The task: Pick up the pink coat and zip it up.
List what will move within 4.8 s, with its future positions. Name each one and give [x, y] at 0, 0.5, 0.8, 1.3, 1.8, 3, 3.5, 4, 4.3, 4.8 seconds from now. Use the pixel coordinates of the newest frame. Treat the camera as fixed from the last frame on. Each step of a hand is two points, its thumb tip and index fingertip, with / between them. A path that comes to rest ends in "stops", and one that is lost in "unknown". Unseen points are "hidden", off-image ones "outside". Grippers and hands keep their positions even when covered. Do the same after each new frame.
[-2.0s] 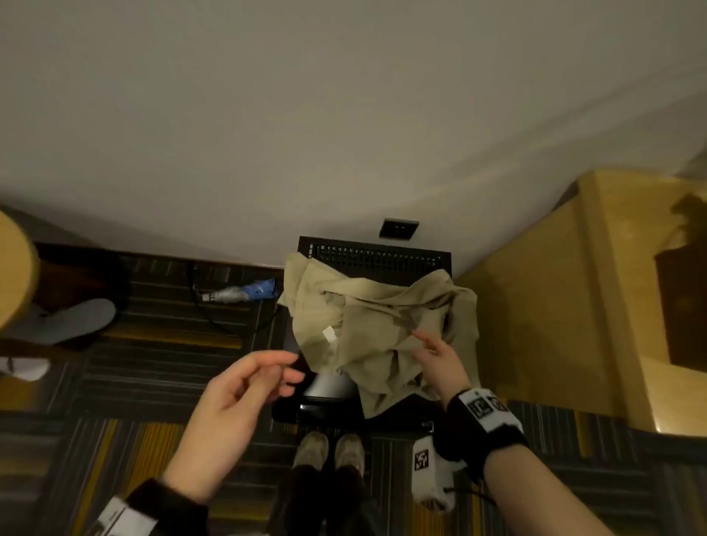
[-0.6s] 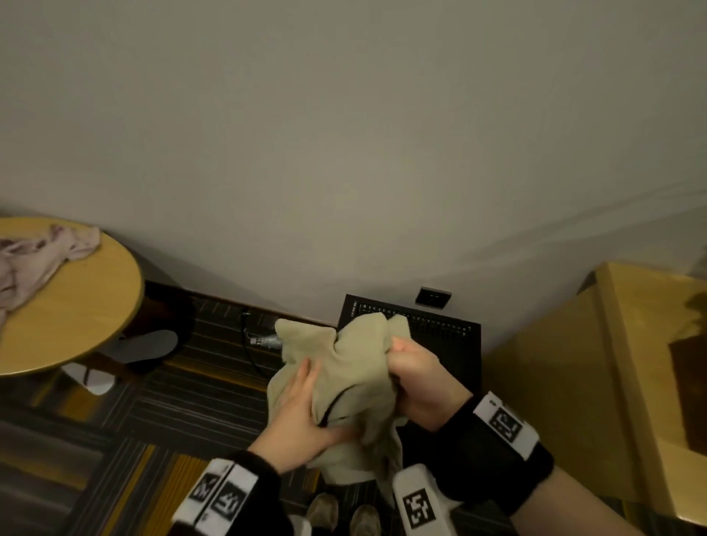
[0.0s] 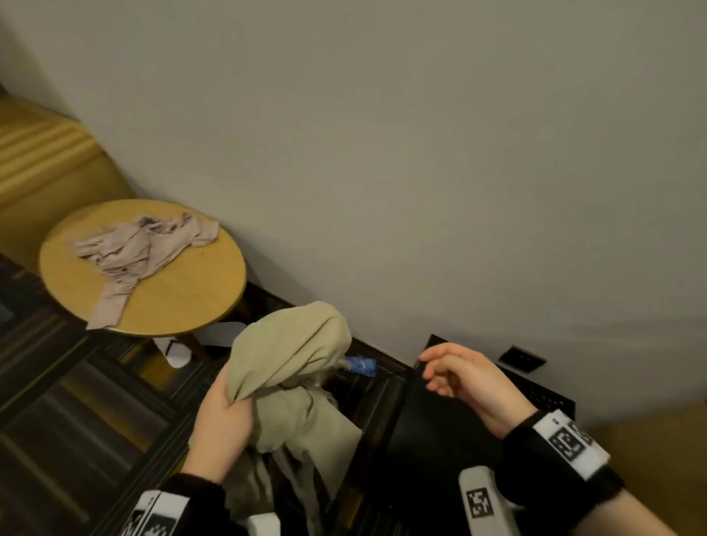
olive green garment: [289, 398] [70, 336] outside outside outside outside outside outside outside outside
pink coat: [138, 249] [138, 249] [138, 249] [138, 249] [138, 249] outside outside outside outside outside
left hand: [264, 369]/[267, 340] [30, 313]/[40, 290] outside outside outside outside outside outside outside outside
right hand: [434, 369]/[416, 359] [263, 298]/[247, 295] [183, 261]/[166, 262] [123, 210]/[109, 211] [118, 233]/[111, 238] outside outside outside outside outside

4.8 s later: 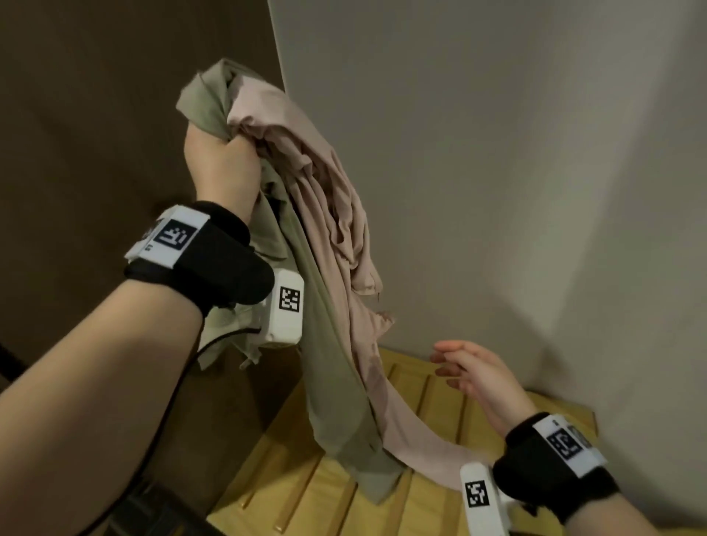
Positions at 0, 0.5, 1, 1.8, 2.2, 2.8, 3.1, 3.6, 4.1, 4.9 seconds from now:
olive green garment: [282, 254] [256, 292] [317, 370] [331, 351] stops
pink coat: [331, 243] [316, 282] [358, 380] [368, 391] [368, 391] [350, 390] [354, 364] [401, 250] [463, 275] [529, 359]
left hand: [242, 123]/[236, 86] [255, 190]/[253, 171] [283, 316]/[279, 318] [334, 374]/[299, 341] [370, 393]/[382, 377] [354, 406]/[344, 391] [361, 326]/[361, 325] [402, 170]/[409, 163] [437, 108]/[454, 104] [398, 219]/[418, 202]
right hand: [446, 353]/[432, 348] [466, 379]/[452, 371] [548, 451]/[532, 447] [496, 462]/[486, 458] [500, 473]/[490, 475] [500, 497]/[487, 498] [485, 454]/[479, 454] [437, 336]/[452, 311] [550, 306]/[540, 306] outside

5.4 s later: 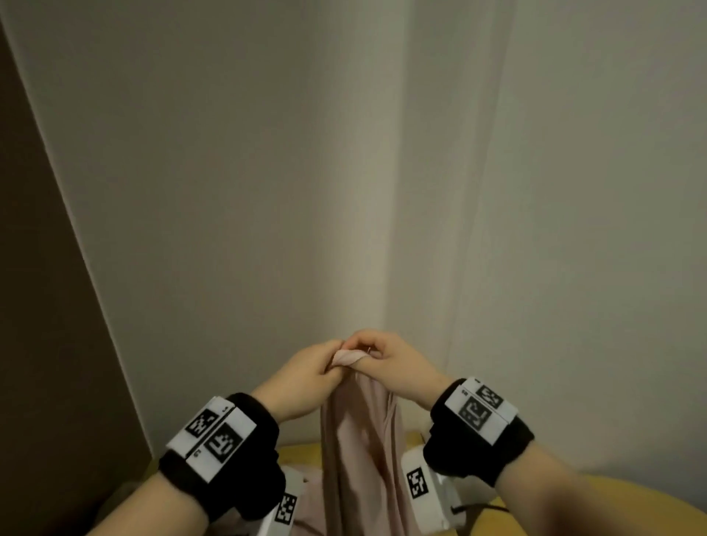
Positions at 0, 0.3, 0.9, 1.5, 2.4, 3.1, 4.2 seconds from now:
pink coat: [362, 448] [329, 419] [276, 397] [310, 454] [340, 428] [311, 480] [329, 473]
left hand: [346, 360]/[356, 360] [303, 306]/[317, 310] [123, 236]/[147, 244] [244, 305]/[256, 306] [244, 382]/[254, 373] [274, 374]/[285, 367] [342, 383]/[327, 389]
right hand: [335, 356]/[332, 356] [342, 413]/[343, 398] [416, 410]/[432, 424] [423, 333]/[416, 325] [427, 293]/[419, 307] [370, 375]/[368, 360] [340, 380]/[325, 391]

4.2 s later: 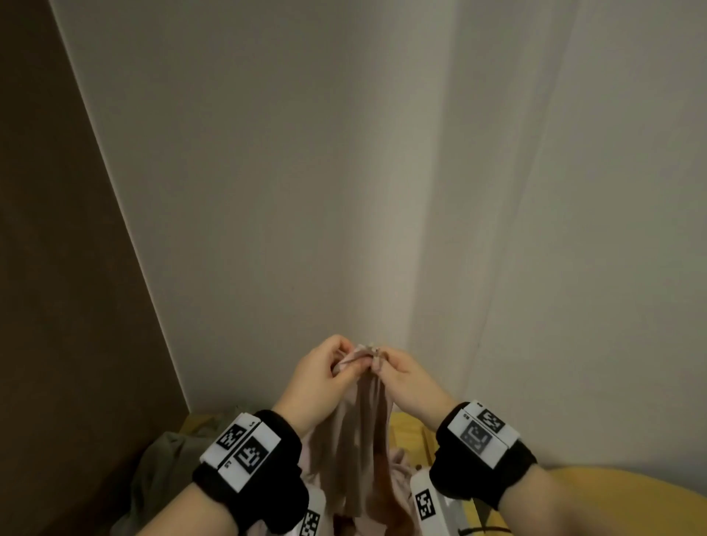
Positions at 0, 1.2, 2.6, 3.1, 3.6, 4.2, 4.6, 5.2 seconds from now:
pink coat: [353, 448] [383, 450] [389, 469] [387, 459] [380, 460] [371, 456] [382, 463] [392, 463]
left hand: [370, 360]/[355, 365] [362, 394]/[359, 381] [389, 398]/[381, 373] [350, 386]/[348, 403] [313, 418]/[324, 416] [241, 413]/[254, 411] [254, 360]/[260, 362] [355, 383]/[369, 392]
right hand: [367, 357]/[352, 367] [407, 348]/[417, 357] [380, 336]/[387, 356] [378, 344]/[373, 348] [405, 325]/[400, 332] [447, 320]/[435, 328] [428, 354]/[430, 370] [379, 376]/[375, 370]

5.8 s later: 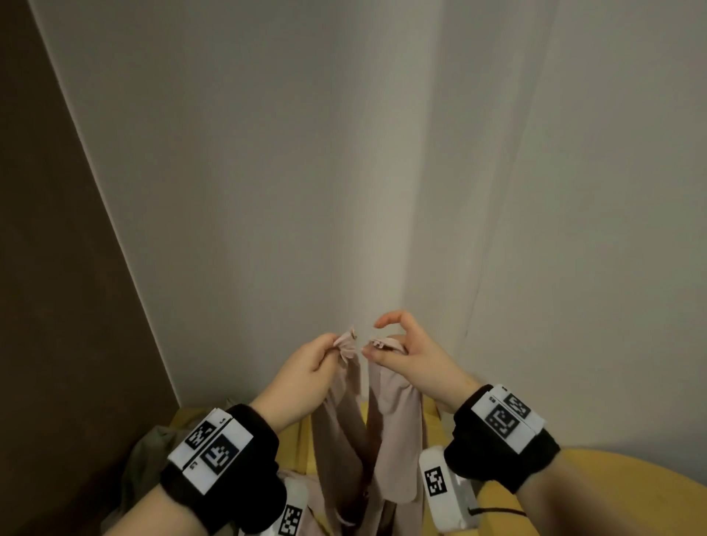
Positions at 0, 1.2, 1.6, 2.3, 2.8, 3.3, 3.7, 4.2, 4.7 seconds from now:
left hand: [335, 347]/[346, 356] [359, 343]/[344, 369] [358, 341]/[339, 367] [358, 344]/[337, 371] [373, 363]/[367, 365] [356, 348]/[345, 371] stops
right hand: [359, 348]/[372, 329] [377, 333]/[368, 354] [378, 337]/[373, 342] [371, 351]/[368, 349] [373, 365]/[372, 361] [386, 337]/[379, 347] [367, 335]/[366, 341] [367, 335]/[367, 338] [369, 334]/[371, 337]

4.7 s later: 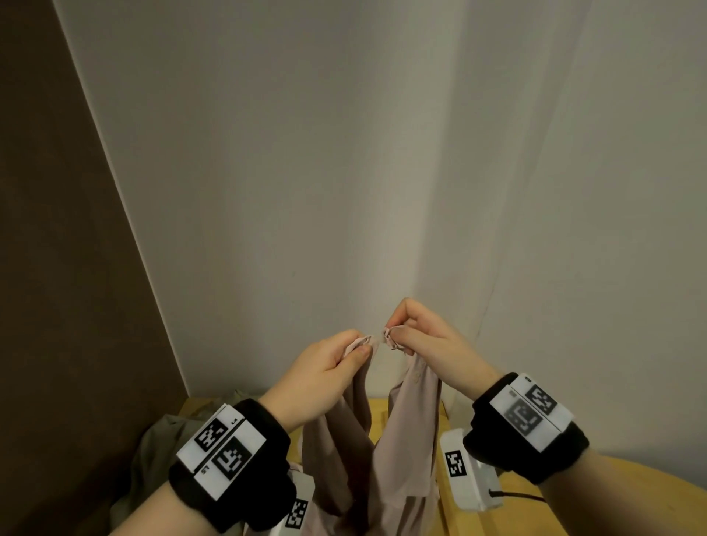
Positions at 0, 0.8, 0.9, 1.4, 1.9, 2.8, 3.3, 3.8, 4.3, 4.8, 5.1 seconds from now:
pink coat: [373, 453] [373, 457] [373, 458] [374, 450] [375, 450] [369, 458] [374, 454] [372, 460] [352, 463] [349, 468] [349, 470]
left hand: [370, 343]/[358, 364] [372, 347]/[362, 368] [371, 347]/[361, 368] [370, 340]/[373, 350] [370, 333]/[355, 359] [356, 308]/[373, 322] [271, 247]/[284, 238] [219, 231]/[229, 215] [199, 220]/[203, 199] [224, 227]/[244, 237] [299, 256]/[291, 281]
right hand: [386, 332]/[388, 335] [389, 334]/[389, 340] [388, 335]/[388, 339] [387, 343]/[390, 336] [384, 332]/[401, 340] [384, 328]/[393, 318] [474, 264]/[490, 253] [506, 275]/[512, 264] [502, 331]/[477, 321] [467, 316]/[457, 304] [451, 289]/[443, 295]

